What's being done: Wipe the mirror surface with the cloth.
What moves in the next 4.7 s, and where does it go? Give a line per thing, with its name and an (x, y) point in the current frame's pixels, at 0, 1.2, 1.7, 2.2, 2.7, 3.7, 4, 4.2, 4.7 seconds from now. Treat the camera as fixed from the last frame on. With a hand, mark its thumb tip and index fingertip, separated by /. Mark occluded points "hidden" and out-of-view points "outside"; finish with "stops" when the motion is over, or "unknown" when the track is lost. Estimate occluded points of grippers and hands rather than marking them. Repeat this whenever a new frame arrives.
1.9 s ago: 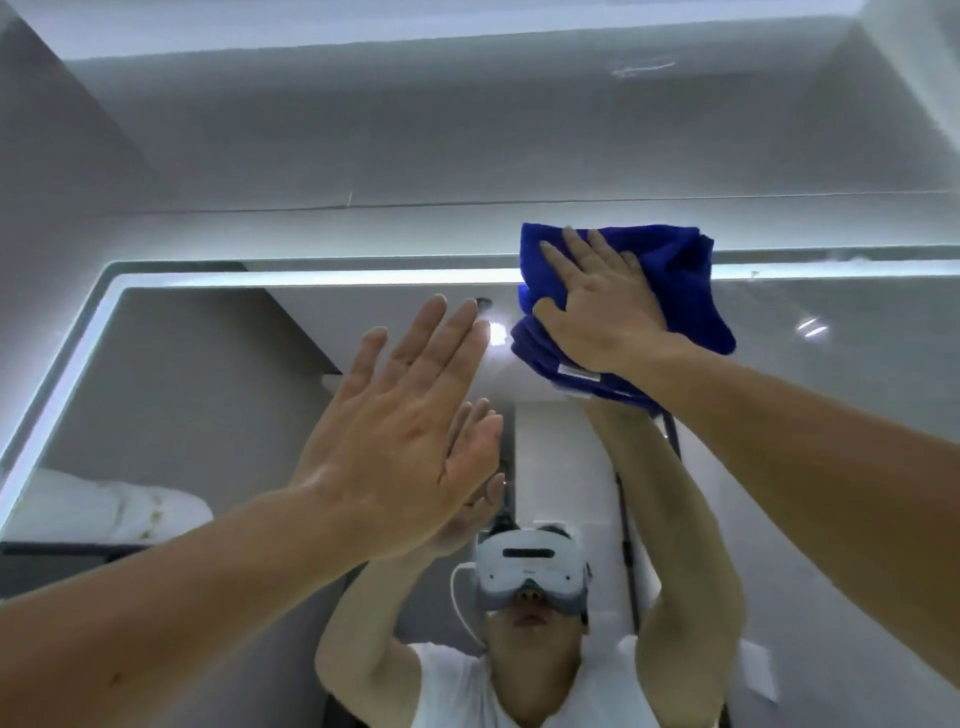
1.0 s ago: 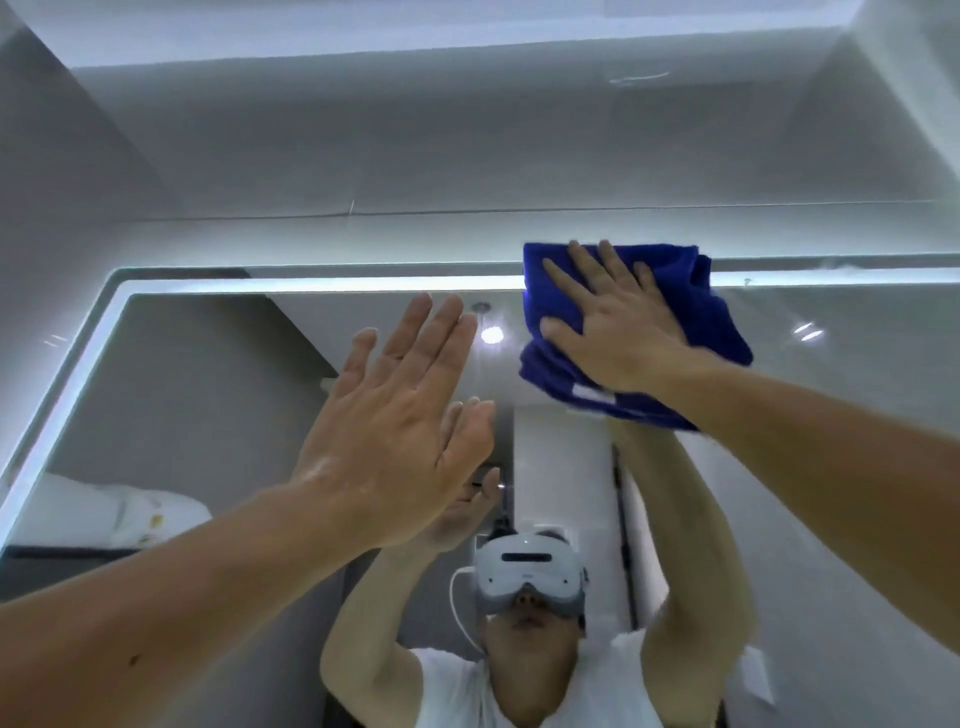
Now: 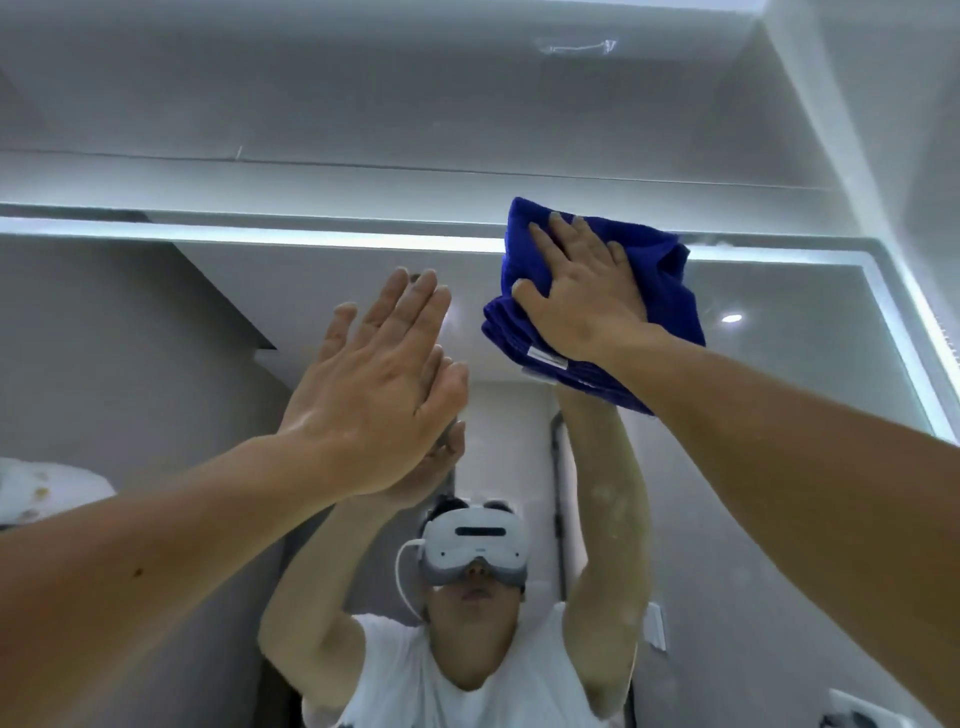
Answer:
blue cleaning cloth: (595, 300) outside (591, 586) outside outside outside outside outside outside
left hand: (458, 357)/(441, 274) (492, 657)/(467, 506) (453, 699)/(425, 574) outside/(428, 684) outside outside outside outside/(551, 724) outside/(554, 715)
right hand: (523, 276)/(536, 222) outside/(541, 692) (493, 575)/(519, 480) outside outside outside outside (658, 725)/(646, 619) outside

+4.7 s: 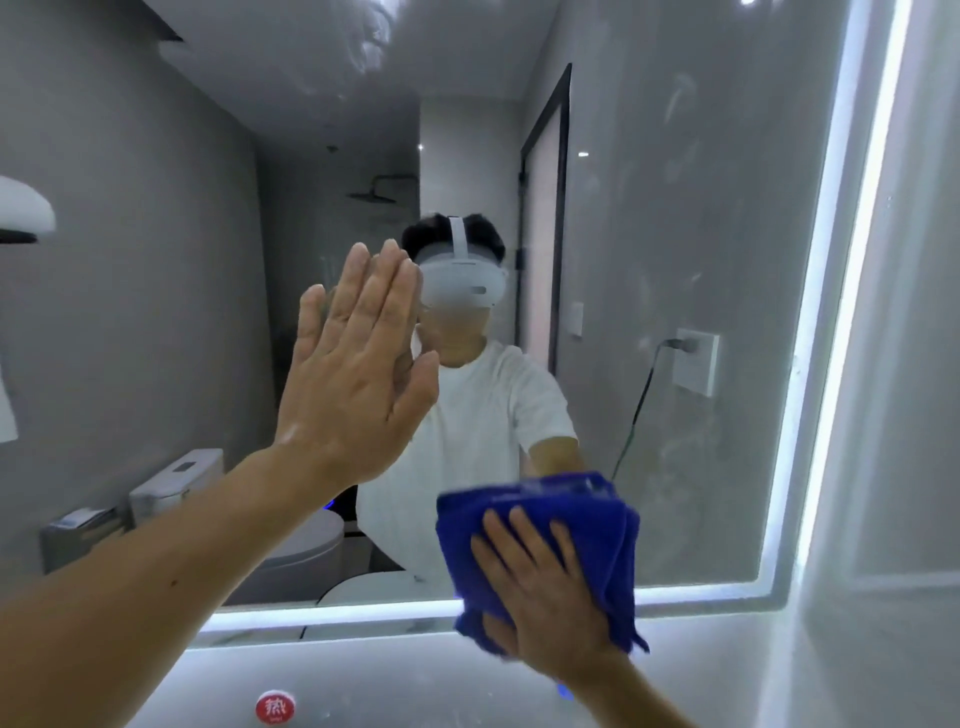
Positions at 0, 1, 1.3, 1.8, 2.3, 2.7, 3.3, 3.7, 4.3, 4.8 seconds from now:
blue cleaning cloth: (540, 570) (543, 491) (542, 301) outside (452, 150) outside (526, 21) outside (619, 78) outside
left hand: (424, 347)/(396, 257) (400, 268)/(375, 182) (384, 207)/(364, 128) (318, 76)/outside (290, 47)/outside outside outside outside outside outside
right hand: (497, 595)/(484, 524) (485, 505)/(480, 440) (473, 307)/(466, 239) outside (364, 157)/(348, 76) outside outside outside (544, 66)/outside outside

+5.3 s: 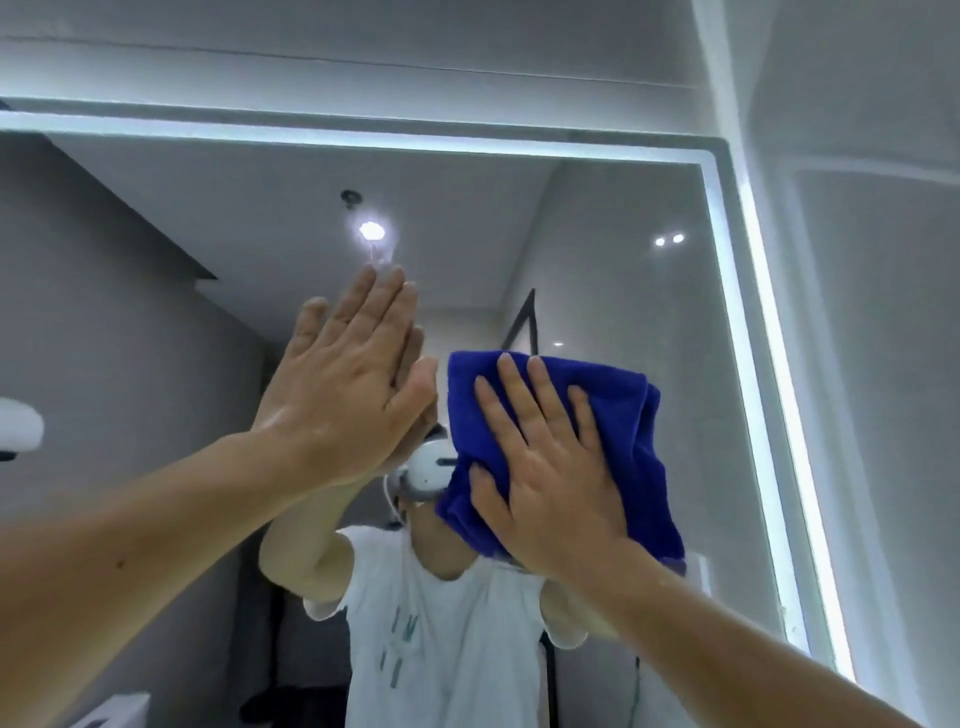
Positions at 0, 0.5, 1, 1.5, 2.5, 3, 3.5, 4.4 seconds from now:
blue cleaning cloth: (558, 458) (566, 606) (568, 598) outside outside outside outside (626, 623)
left hand: (426, 349)/(409, 270) (393, 460)/(372, 367) (374, 516)/(360, 417) (413, 534)/(393, 436) (446, 669)/(416, 557) (479, 660)/(449, 551) (519, 633)/(489, 523) (460, 457)/(427, 356)
right hand: (478, 458)/(486, 380) (489, 611)/(483, 520) (501, 592)/(512, 504) outside/(513, 707) outside outside/(577, 653) outside/(583, 681) (528, 615)/(558, 527)

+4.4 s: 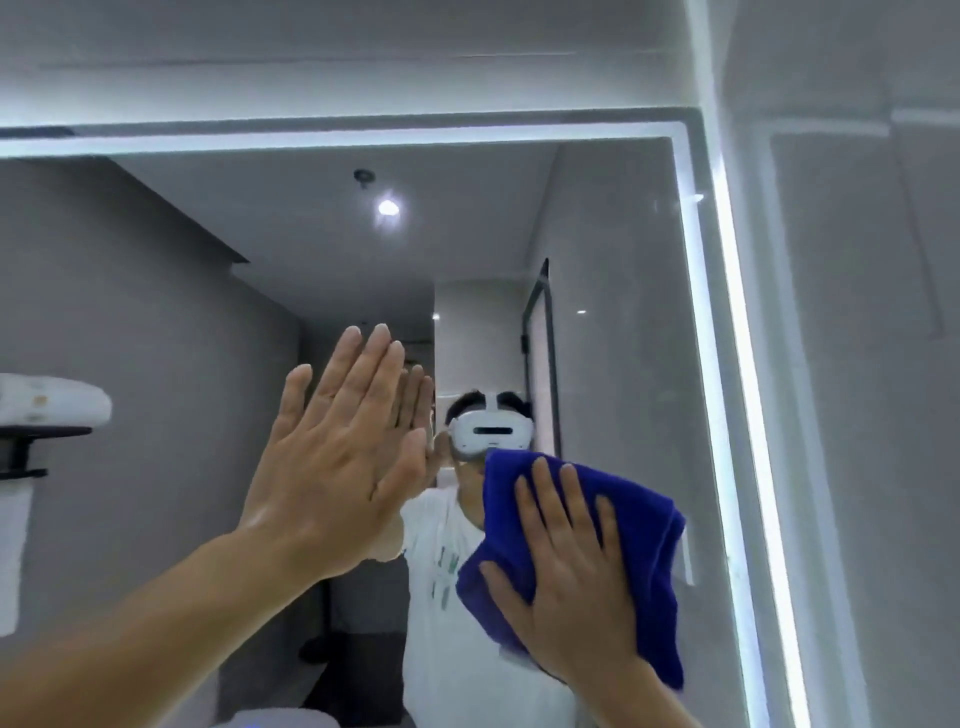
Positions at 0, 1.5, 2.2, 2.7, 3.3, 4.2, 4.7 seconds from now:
blue cleaning cloth: (578, 563) (583, 224) (527, 340) (499, 178) (481, 390) (603, 185) (619, 260)
left hand: (410, 426)/(389, 342) (455, 204)/(432, 114) (415, 241)/(393, 166) (306, 255)/(296, 175) (328, 274)/(313, 199) (513, 206)/(490, 141) (525, 224)/(505, 149)
right hand: (493, 556)/(526, 484) (528, 194)/(537, 136) (457, 364)/(444, 299) (428, 140)/(454, 87) (444, 433)/(393, 383) (553, 147)/(566, 94) (567, 222)/(609, 171)

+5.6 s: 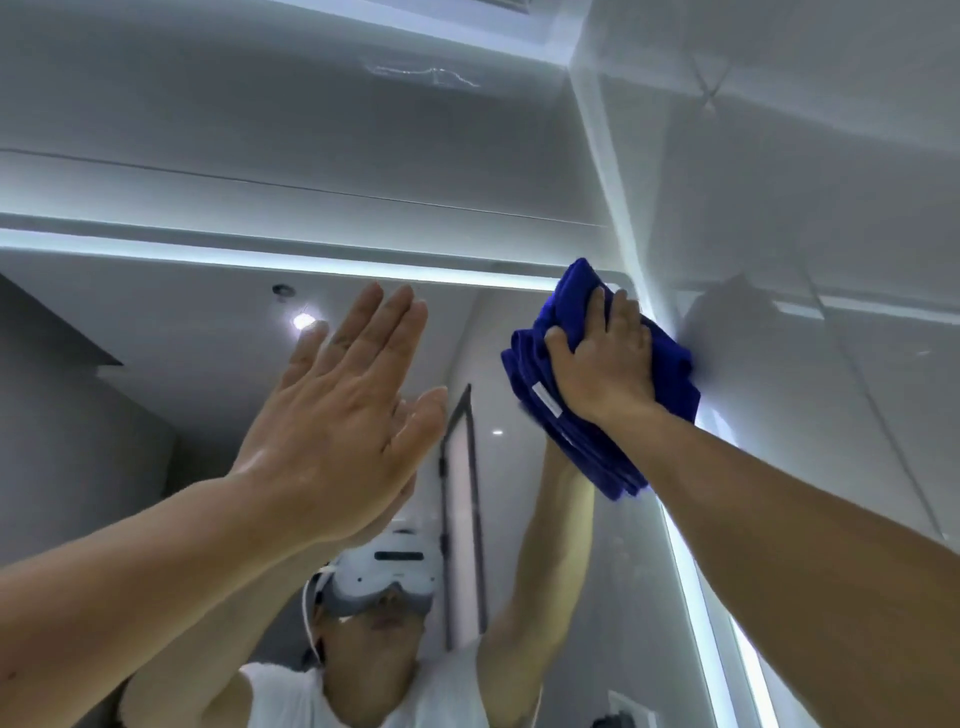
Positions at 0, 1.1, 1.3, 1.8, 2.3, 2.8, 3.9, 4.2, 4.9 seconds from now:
blue cleaning cloth: (597, 375) (624, 472) (659, 599) outside outside outside outside outside outside
left hand: (435, 379)/(411, 281) (507, 580)/(485, 474) (535, 618)/(505, 502) outside/(542, 711) outside outside outside outside outside
right hand: (559, 327)/(602, 287) (588, 420)/(632, 375) (618, 547)/(657, 486) outside outside outside outside outside outside

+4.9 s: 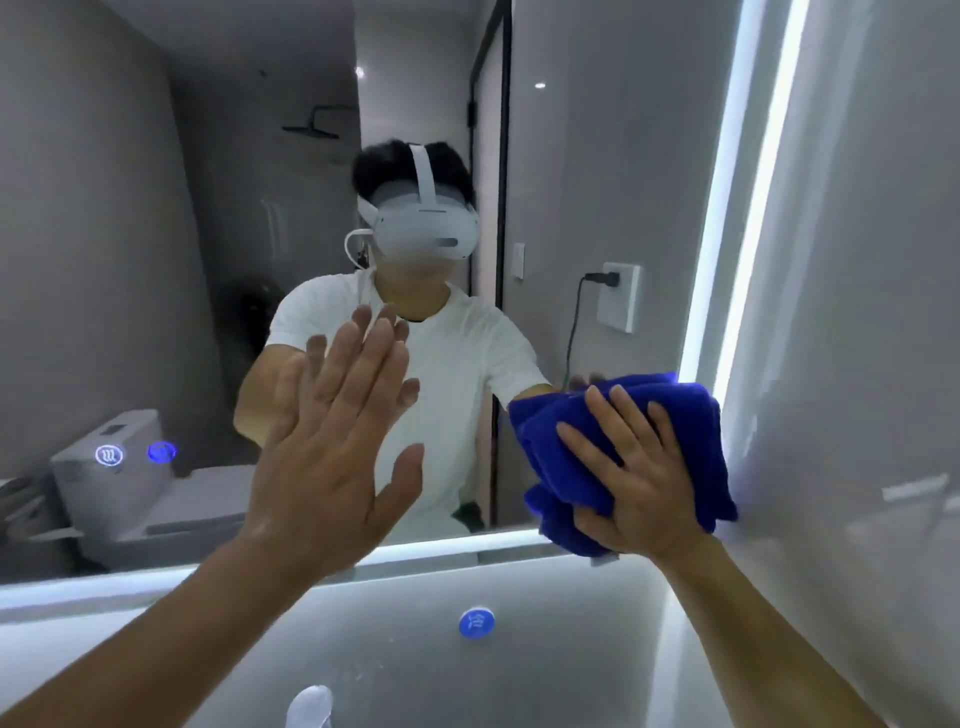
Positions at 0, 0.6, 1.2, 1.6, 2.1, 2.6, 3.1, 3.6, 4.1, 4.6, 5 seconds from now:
blue cleaning cloth: (627, 465) (618, 420) (607, 233) (408, 409) (390, 353) (309, 504) (209, 549) outside (297, 556) (552, 499) (619, 422)
left hand: (415, 427)/(391, 337) (488, 293)/(468, 188) (407, 250)/(379, 135) (278, 252)/(234, 136) (156, 299)/(96, 170) outside outside outside outside (224, 420)/(183, 317) (403, 383)/(377, 291)
right hand: (564, 474)/(556, 411) (559, 411)/(587, 340) (557, 165)/(638, 81) (335, 435)/(348, 331) (301, 343)/(308, 249) (241, 531)/(228, 440) (156, 591)/(118, 499) outside (270, 623)/(217, 559) (487, 500)/(504, 433) (564, 392)/(590, 327)

